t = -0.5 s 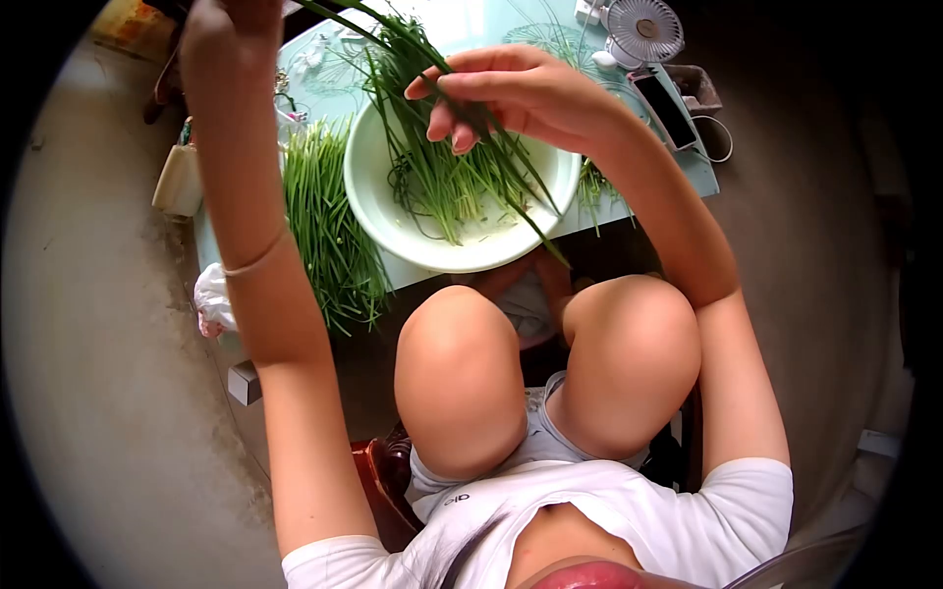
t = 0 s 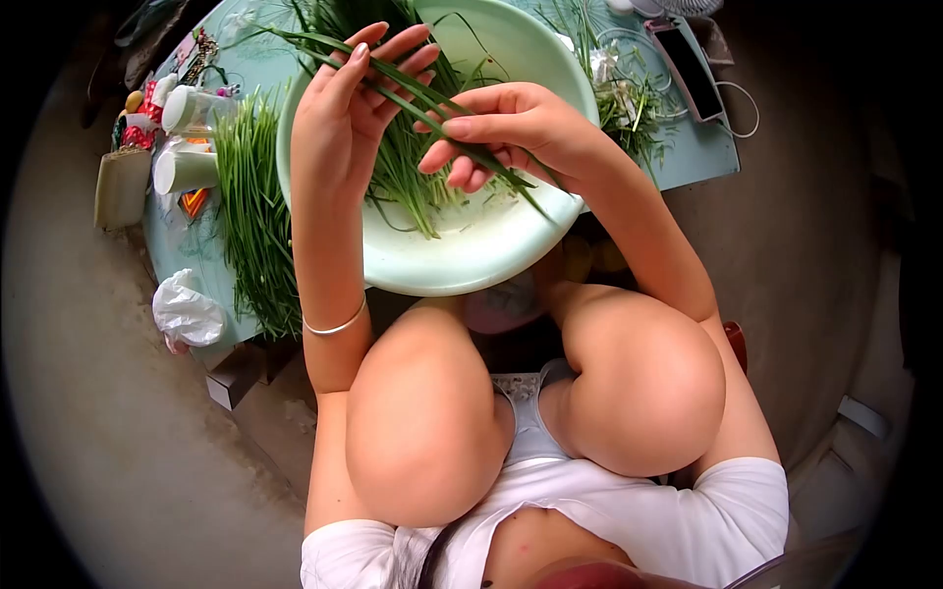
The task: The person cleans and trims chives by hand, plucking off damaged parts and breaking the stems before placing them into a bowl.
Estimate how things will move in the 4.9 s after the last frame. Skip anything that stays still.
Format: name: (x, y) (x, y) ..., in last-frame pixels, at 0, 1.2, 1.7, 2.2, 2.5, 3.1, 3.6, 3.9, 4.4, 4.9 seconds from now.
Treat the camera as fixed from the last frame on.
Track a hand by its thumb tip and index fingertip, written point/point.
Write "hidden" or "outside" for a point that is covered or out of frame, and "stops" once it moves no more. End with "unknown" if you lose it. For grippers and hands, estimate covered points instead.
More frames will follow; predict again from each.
small bunch of green chives: (405, 91) (437, 106) (422, 102) (420, 102) (424, 104) (320, 83) (92, 246) (252, 254) hidden hidden
single chive stalk: hidden hidden hidden hidden hidden hidden hidden hidden (464, 144) (454, 193)
left hand: (359, 48)/(389, 31) (420, 78)/(439, 65) (383, 75)/(399, 59) (381, 77)/(396, 60) (385, 77)/(401, 60) (276, 64)/(299, 24) (77, 211)/(99, 169) (248, 255)/(260, 248) (263, 314)/(255, 293) (337, 240)/(345, 210)
right hand: (457, 119)/(433, 133) (512, 171)/(492, 168) (530, 179)/(501, 173) (552, 156)/(517, 156) (549, 164)/(522, 165) (659, 88)/(644, 91) (578, 126)/(570, 103) (551, 138)/(543, 113) (467, 144)/(487, 135) (429, 201)/(439, 200)

